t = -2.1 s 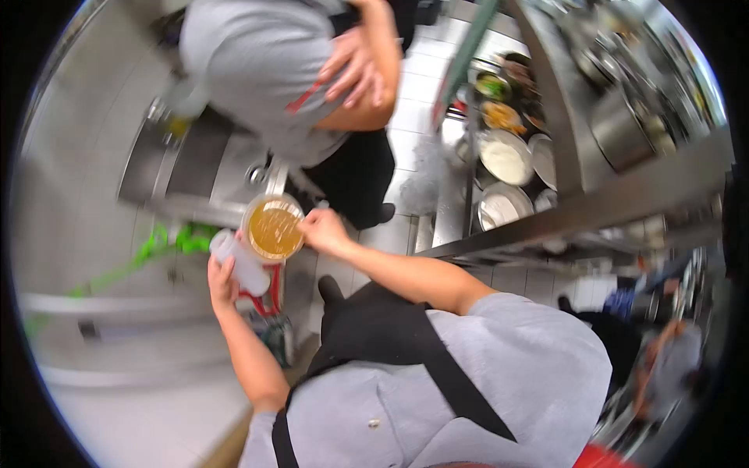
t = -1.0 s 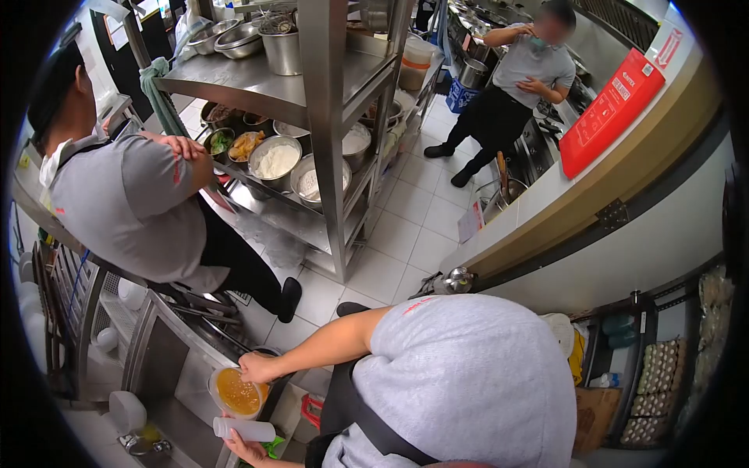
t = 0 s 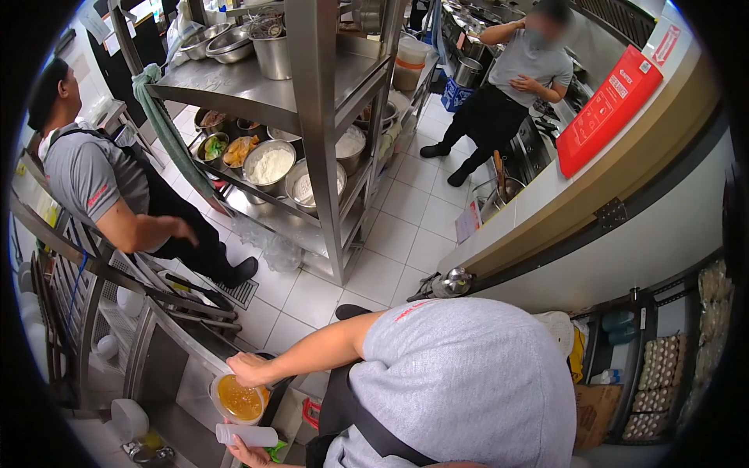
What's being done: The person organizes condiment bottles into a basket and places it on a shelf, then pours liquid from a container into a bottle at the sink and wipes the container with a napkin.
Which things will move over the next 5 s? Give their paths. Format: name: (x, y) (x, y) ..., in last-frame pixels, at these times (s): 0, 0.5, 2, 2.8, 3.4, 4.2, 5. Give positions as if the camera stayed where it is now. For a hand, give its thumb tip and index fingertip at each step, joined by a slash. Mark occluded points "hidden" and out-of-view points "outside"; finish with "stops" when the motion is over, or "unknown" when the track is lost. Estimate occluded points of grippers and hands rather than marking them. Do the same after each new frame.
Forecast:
left hand: (231, 433)/(223, 418) (236, 436)/(224, 424) (245, 436)/(233, 427) stops

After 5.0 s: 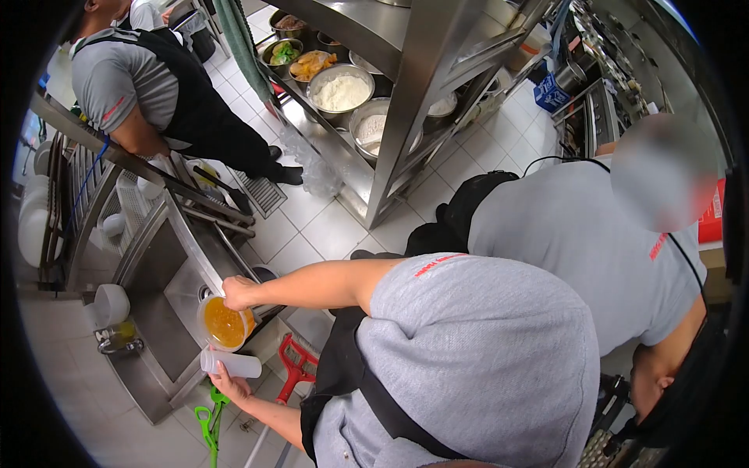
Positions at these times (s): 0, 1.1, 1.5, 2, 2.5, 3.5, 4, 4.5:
translucent plastic squeeze bottle: (231, 364) (228, 368) (228, 371) (219, 373) (180, 345) (155, 312) stops
round clear plastic tub of yellow liquid: (226, 322) (222, 325) (221, 325) (219, 317) (184, 294) (144, 272) (141, 273) (138, 273)
left hand: (218, 362)/(209, 350) (220, 362)/(209, 354) (220, 364)/(209, 355) (216, 368)/(203, 362) (189, 341)/(173, 343) (161, 307)/(148, 311) stops
right hand: (232, 302)/(234, 297) (227, 305)/(228, 303) (225, 307)/(228, 304) (225, 296)/(227, 297) (187, 271)/(190, 270) (135, 249)/(140, 245) (130, 253)/(136, 247) (126, 254)/(132, 249)

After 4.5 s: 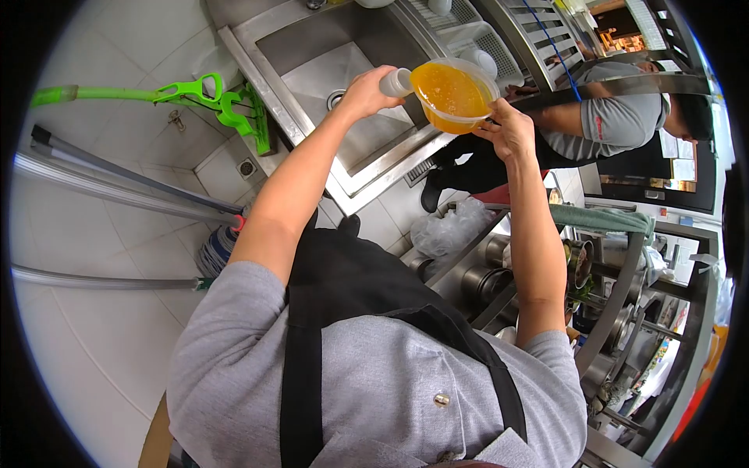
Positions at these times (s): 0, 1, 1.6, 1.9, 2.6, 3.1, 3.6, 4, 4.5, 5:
translucent plastic squeeze bottle: (394, 84) (398, 87) (397, 86) (397, 86) (399, 85) (399, 84) (401, 81) (403, 79) (410, 73) (415, 68)
round clear plastic tub of yellow liquid: (454, 96) (460, 90) (462, 83) (462, 83) (463, 81) (463, 78) (461, 76) (463, 75) (467, 75) (473, 75)
right hand: (490, 101)/(484, 103) (496, 92)/(491, 95) (499, 86)/(494, 90) (499, 84)/(494, 89) (501, 81)/(497, 87) (500, 76)/(497, 82) (499, 73)/(497, 78) (501, 74)/(499, 79) (502, 73)/(501, 79) (509, 81)/(502, 85)

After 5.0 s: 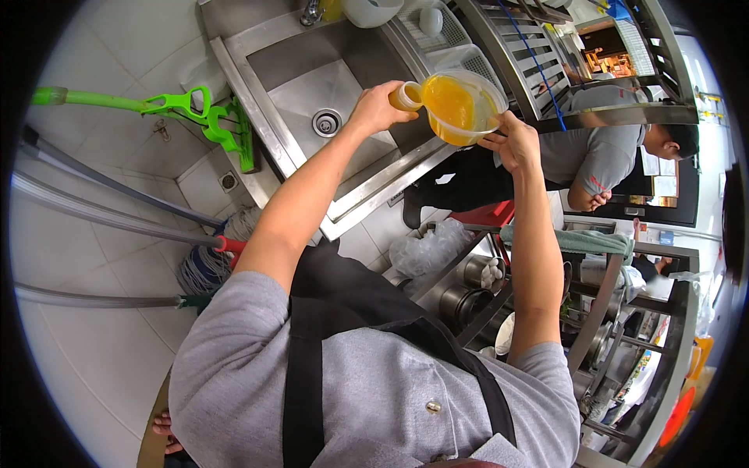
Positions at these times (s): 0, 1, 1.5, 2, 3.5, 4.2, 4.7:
translucent plastic squeeze bottle: (405, 97) (373, 118) (351, 123) (352, 122) (402, 145) (400, 138) (352, 157)
round clear plastic tub of yellow liquid: (462, 108) (448, 155) (416, 184) (353, 221) (344, 227) stops
left hand: (416, 116)/(407, 88) (390, 125)/(381, 103) (367, 130)/(358, 107) (367, 129)/(358, 104) (409, 151)/(411, 126) (413, 157)/(403, 127) (373, 167)/(347, 135)
right hand: (498, 114)/(490, 116) (472, 172)/(465, 172) (436, 204)/(430, 204) (380, 235)/(375, 237) (392, 242)/(378, 247) (438, 190)/(431, 195) (398, 202)/(396, 207)

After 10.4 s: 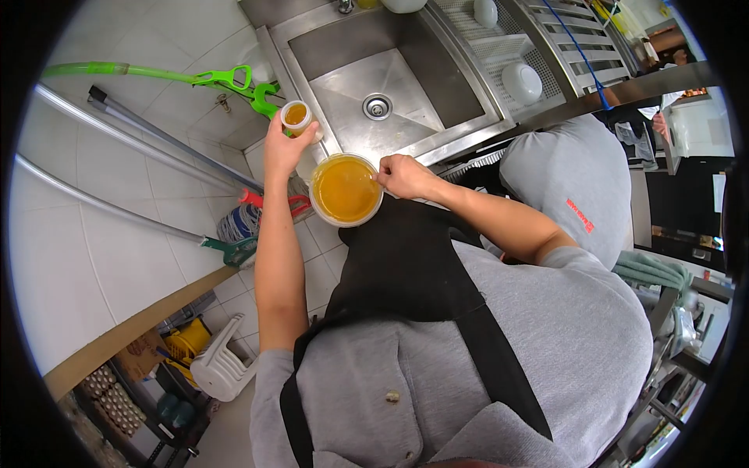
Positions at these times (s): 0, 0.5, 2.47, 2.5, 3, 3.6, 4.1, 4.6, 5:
right hand: (374, 178)/(387, 181) (374, 178)/(387, 182) (374, 177)/(387, 181) (374, 177)/(387, 181) (374, 177)/(387, 181) (374, 177)/(388, 182) (374, 177)/(389, 181) (372, 174)/(389, 178) (320, 138)/(334, 111)

